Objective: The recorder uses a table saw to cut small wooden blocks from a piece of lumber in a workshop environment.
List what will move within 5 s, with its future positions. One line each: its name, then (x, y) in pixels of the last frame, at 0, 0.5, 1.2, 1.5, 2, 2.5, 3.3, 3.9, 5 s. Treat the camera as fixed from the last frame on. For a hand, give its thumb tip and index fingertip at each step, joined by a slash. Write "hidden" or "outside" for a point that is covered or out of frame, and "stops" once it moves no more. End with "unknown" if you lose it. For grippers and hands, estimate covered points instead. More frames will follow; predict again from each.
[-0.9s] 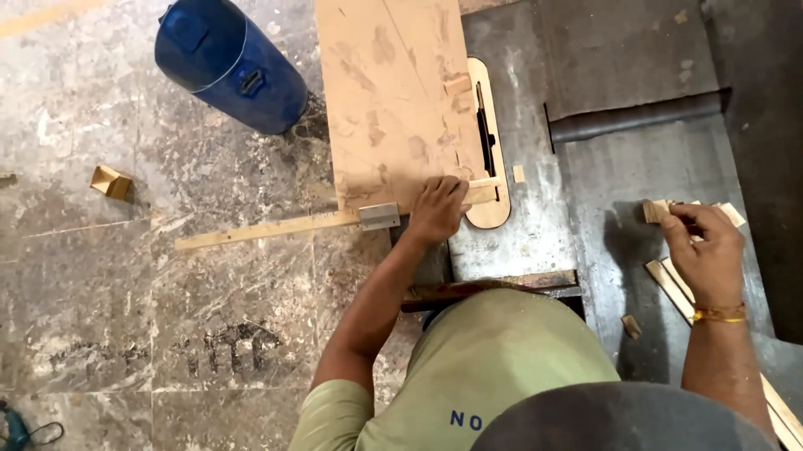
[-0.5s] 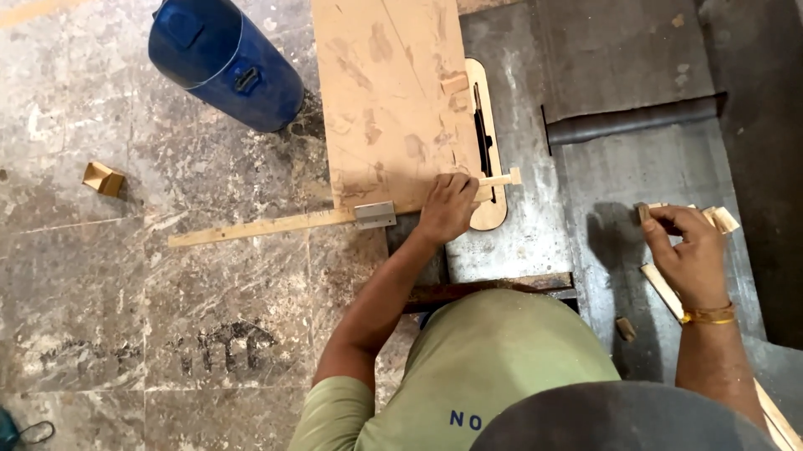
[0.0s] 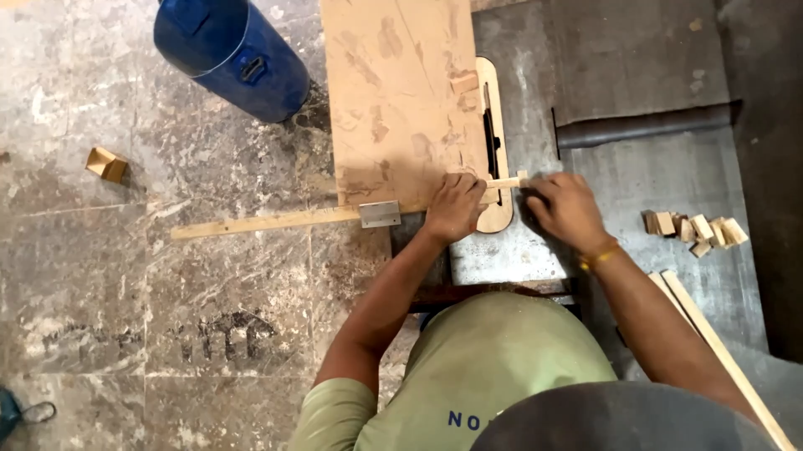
plywood saw sled with long wooden fence: (401, 83) (406, 87) (402, 77) (401, 70) (399, 90) (417, 122) stops
short wooden strip: (498, 183) (484, 182) (485, 180) (486, 181) (482, 195) (487, 242) (496, 241) (495, 238) (494, 249)
small wooden block: hidden hidden hidden (505, 179) (641, 228) (663, 264) stops
left hand: (484, 208)/(483, 188) (483, 206)/(480, 183) (483, 204)/(480, 182) (482, 204)/(480, 183) (484, 216)/(481, 196) (491, 271)/(491, 245) (497, 263)/(495, 239) (499, 261)/(497, 238) (503, 264)/(489, 244)
right hand: (531, 200)/(531, 184) (512, 186)/(512, 181) (510, 182)/(506, 174) (512, 183)/(511, 175) (639, 243)/(647, 235) (707, 272)/(719, 269) (714, 306)/(727, 311) (740, 328)/(744, 325) (561, 301)/(560, 290)

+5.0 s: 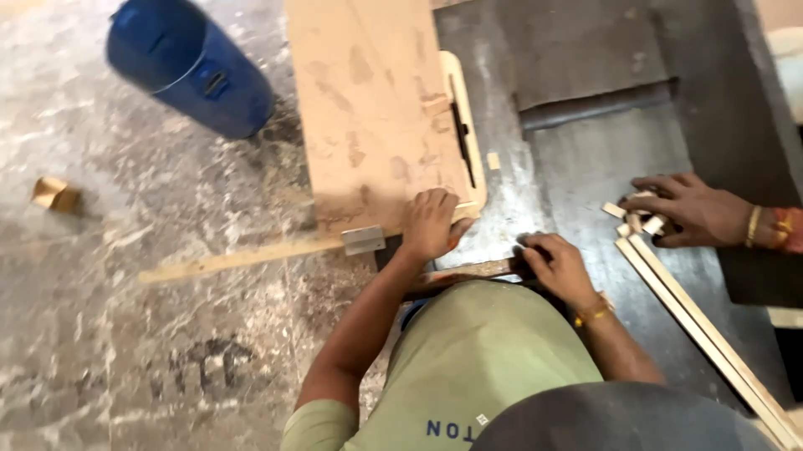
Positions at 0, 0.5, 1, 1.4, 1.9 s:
short wooden strip: (460, 207) (466, 200) (463, 199) (443, 187) (324, 231)
left hand: (470, 221)/(455, 203) (464, 206)/(461, 195) (462, 201)/(459, 200) (438, 190)/(441, 190) (318, 240)/(328, 237)
right hand: (529, 249)/(528, 239) (534, 247)/(534, 239) (531, 248)/(531, 240) (465, 240)/(457, 214) (457, 262)/(447, 218)

